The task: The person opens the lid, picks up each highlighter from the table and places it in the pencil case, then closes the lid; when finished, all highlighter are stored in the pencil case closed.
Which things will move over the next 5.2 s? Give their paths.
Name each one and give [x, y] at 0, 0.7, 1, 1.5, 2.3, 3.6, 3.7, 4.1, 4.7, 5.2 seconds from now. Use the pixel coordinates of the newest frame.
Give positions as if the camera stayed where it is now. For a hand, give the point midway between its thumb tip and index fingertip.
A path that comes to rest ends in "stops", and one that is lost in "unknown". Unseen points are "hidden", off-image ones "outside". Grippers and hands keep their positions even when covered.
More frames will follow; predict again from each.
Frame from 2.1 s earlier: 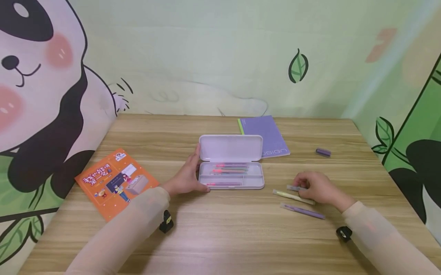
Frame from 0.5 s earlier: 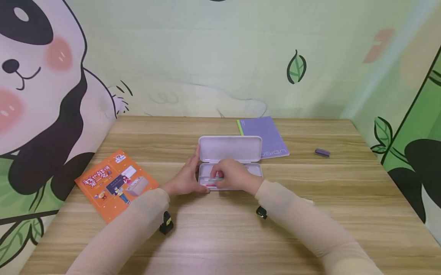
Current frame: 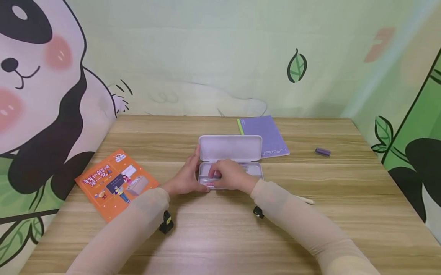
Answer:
gray-blue highlighter: [214, 180] [223, 178] stops
yellow highlighter: [305, 200] [305, 200] [305, 200] [305, 200] [287, 193] [248, 157] [243, 159] [219, 172] [223, 181] [223, 181]
right hand: [211, 178] [231, 165] [248, 163] [271, 178] [279, 189] [245, 157] [239, 158] [218, 170] [218, 172] [229, 166]

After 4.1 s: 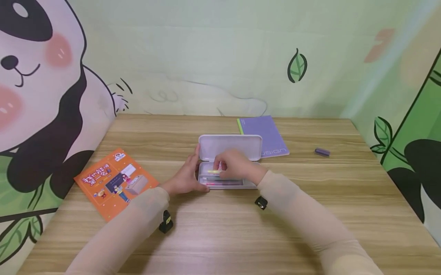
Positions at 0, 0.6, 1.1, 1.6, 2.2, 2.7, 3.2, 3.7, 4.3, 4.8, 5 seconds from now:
yellow highlighter: [219, 172] [223, 181] stops
purple highlighter: [299, 210] [299, 210] [299, 210] [299, 210] [299, 210] [296, 209] [291, 204] [270, 175] [242, 157] [229, 161] [226, 163]
right hand: [218, 169] [217, 171] [228, 165] [257, 165] [280, 183] [286, 201] [285, 199] [263, 172] [239, 156] [227, 158] [225, 160]

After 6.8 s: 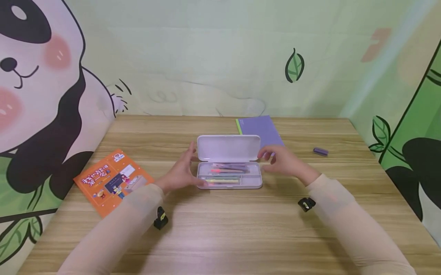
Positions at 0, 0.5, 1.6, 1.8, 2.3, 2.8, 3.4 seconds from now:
left hand: [199, 159] [199, 151] [212, 138] [215, 140] [219, 155] [221, 170] [219, 178]
right hand: [256, 161] [260, 152] [239, 137] [238, 139] [235, 154] [233, 170] [234, 180]

